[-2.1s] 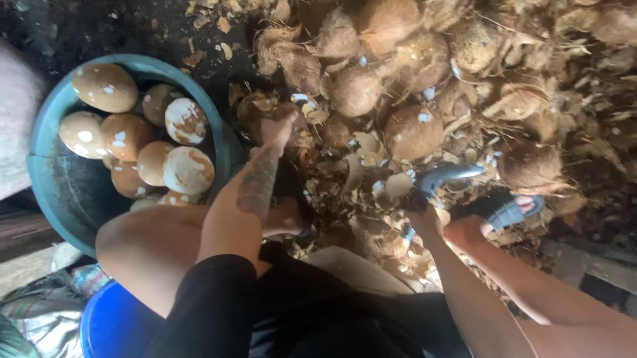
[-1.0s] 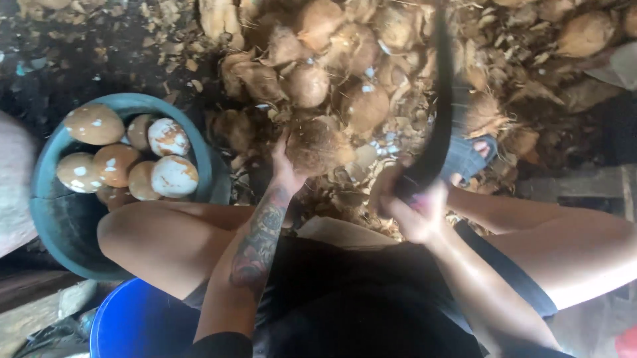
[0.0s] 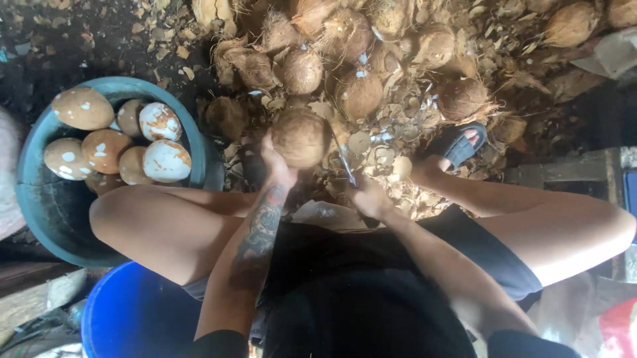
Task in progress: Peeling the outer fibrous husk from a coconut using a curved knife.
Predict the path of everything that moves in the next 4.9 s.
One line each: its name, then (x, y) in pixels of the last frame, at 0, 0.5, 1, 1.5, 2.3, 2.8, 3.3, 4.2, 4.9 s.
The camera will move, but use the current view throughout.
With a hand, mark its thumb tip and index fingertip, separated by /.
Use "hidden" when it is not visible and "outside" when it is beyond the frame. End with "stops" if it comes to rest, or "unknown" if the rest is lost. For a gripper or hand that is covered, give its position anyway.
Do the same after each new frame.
brown coconut: (301, 138) (292, 135) (317, 143) (322, 155) (315, 152) (279, 145) (285, 134) (301, 145) (303, 143)
curved knife: (343, 159) (332, 155) (387, 106) (389, 77) (463, 78) (591, 98) (389, 116) (346, 171) (382, 142)
strip of coconut husk: hidden hidden (359, 147) (348, 149) (406, 115) (525, 97) hidden hidden hidden
left hand: (266, 128)/(282, 126) (256, 135)/(275, 129) (284, 111)/(303, 114) (308, 119)/(334, 124) (285, 200)/(297, 143) (277, 168)/(247, 146) (250, 122)/(274, 112) (279, 125)/(298, 135) (283, 128)/(294, 132)
right hand: (346, 196)/(346, 199) (339, 197)/(340, 195) (344, 165)/(354, 144) (346, 140)/(349, 116) (419, 99)/(406, 102) (543, 85)/(542, 79) (375, 155)/(386, 147) (348, 207)/(348, 212) (352, 214)/(355, 221)

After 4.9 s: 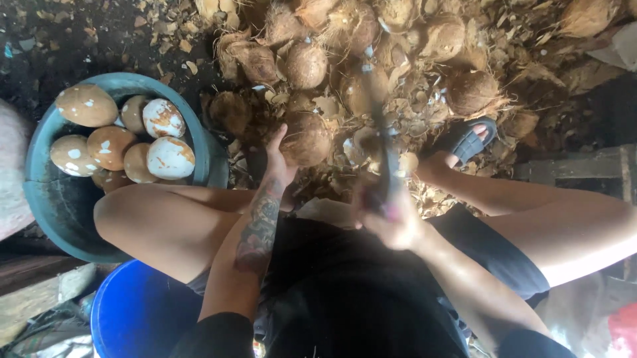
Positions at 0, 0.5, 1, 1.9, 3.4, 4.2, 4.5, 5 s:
brown coconut: (305, 139) (304, 134) (299, 130) (301, 126) (306, 126) (300, 134) (301, 143) (294, 141)
curved knife: (383, 139) (339, 174) (336, 166) (329, 152) (345, 155) (370, 153) (520, 213) (419, 150)
left hand: (283, 124)/(295, 128) (283, 123)/(287, 115) (262, 117)/(290, 118) (267, 112)/(290, 109) (274, 110)/(297, 101) (264, 115)/(297, 111) (272, 122)/(294, 123) (261, 126)/(284, 118)
right hand: (352, 213)/(355, 220) (345, 219)/(342, 227) (343, 196)/(345, 203) (330, 206)/(337, 225) (339, 201)/(341, 214) (366, 186)/(363, 191) (385, 222)/(389, 220) (367, 210)/(371, 215)

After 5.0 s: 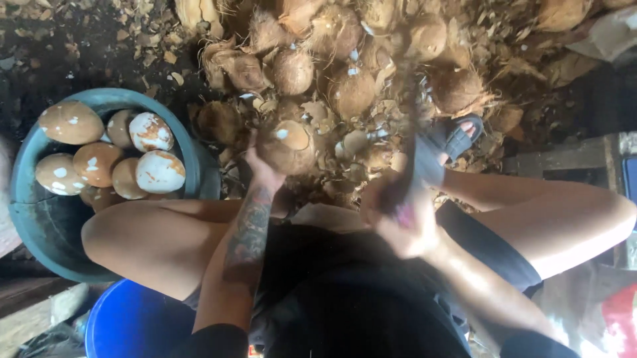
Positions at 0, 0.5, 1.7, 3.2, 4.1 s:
curved knife: (410, 149) (329, 169) (333, 164) (548, 288) (352, 174)
left hand: (252, 133)/(275, 124) (256, 127)/(281, 116) (267, 131)/(279, 127) (259, 130)/(282, 128) (257, 127)/(282, 125)
right hand: (363, 212)/(367, 217) (340, 222)/(341, 222) (344, 211)/(351, 223) (380, 224)/(380, 220) (356, 208)/(360, 213)

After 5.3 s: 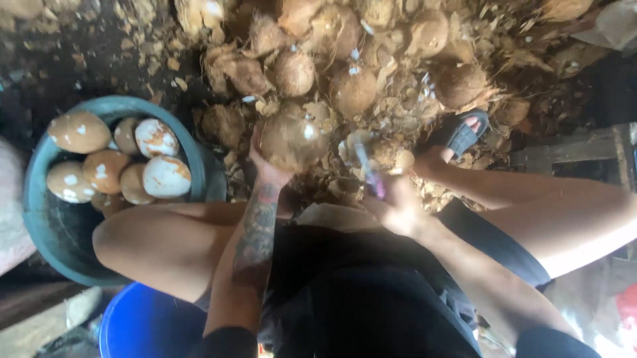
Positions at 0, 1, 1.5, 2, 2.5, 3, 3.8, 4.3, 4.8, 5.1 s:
curved knife: (365, 162) (387, 124) (357, 152) (341, 171) (343, 166) (355, 189) (355, 168) (338, 167) (389, 206) (335, 156)
left hand: (247, 121)/(275, 118) (258, 128)/(283, 117) (250, 130)/(283, 114) (278, 128)/(291, 123) (268, 124)/(287, 120) (263, 128)/(283, 126) (263, 128)/(282, 123) (280, 129)/(286, 125) (280, 128)/(275, 136) (272, 128)/(292, 123)
right hand: (366, 201)/(369, 208) (352, 205)/(348, 210) (362, 201)/(365, 203) (351, 203)/(353, 214) (350, 205)/(353, 201) (341, 198)/(340, 201) (358, 206)/(356, 210) (338, 201)/(338, 197) (344, 197)/(342, 194) (349, 200)/(349, 202)

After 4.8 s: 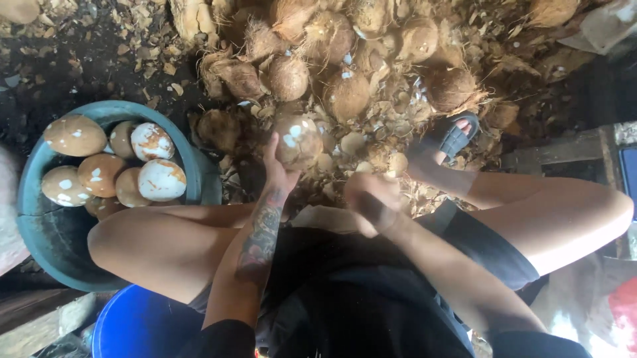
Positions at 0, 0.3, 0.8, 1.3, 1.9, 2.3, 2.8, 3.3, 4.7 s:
brown coconut: (298, 142) (293, 139) (293, 141) (289, 146) (288, 146) (306, 145) (291, 135) (294, 142) (295, 156)
curved knife: (383, 204) (330, 155) (327, 158) (323, 160) (327, 163) (415, 137) (370, 145) (334, 157) (412, 165)
left hand: (276, 128)/(271, 136) (267, 128)/(288, 123) (260, 123)/(284, 124) (264, 128)/(284, 128) (264, 124)/(279, 131) (278, 125)/(297, 126) (261, 122)/(288, 117) (265, 129)/(286, 129) (277, 133)/(280, 134)
right hand: (339, 195)/(337, 193) (344, 198)/(344, 201) (358, 201)/(354, 204) (347, 203)/(343, 187) (347, 204)/(345, 199) (358, 200)/(363, 202) (363, 184)/(363, 190) (350, 208)/(355, 214) (362, 210)/(360, 208)

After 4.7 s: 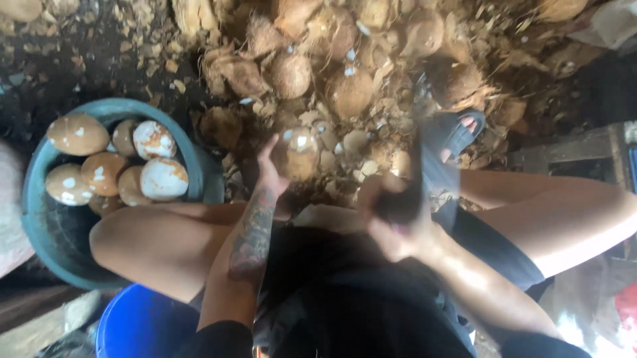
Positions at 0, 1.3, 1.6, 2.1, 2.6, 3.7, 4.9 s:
brown coconut: (298, 153) (309, 150) (292, 137) (298, 143) (300, 144) (305, 141) (291, 146)
curved knife: (416, 164) (521, 220) (347, 157) (339, 165) (355, 192) (367, 128) (387, 148)
left hand: (279, 130)/(283, 131) (292, 134)/(299, 138) (261, 124)/(287, 119) (269, 124)/(288, 122) (274, 124)/(293, 125) (278, 131)/(292, 126) (263, 128)/(279, 123)
right hand: (365, 210)/(363, 208) (358, 206)/(356, 202) (348, 194)/(349, 200) (351, 206)/(349, 207) (338, 212)/(342, 207) (349, 220)/(347, 225) (363, 193)/(359, 189)

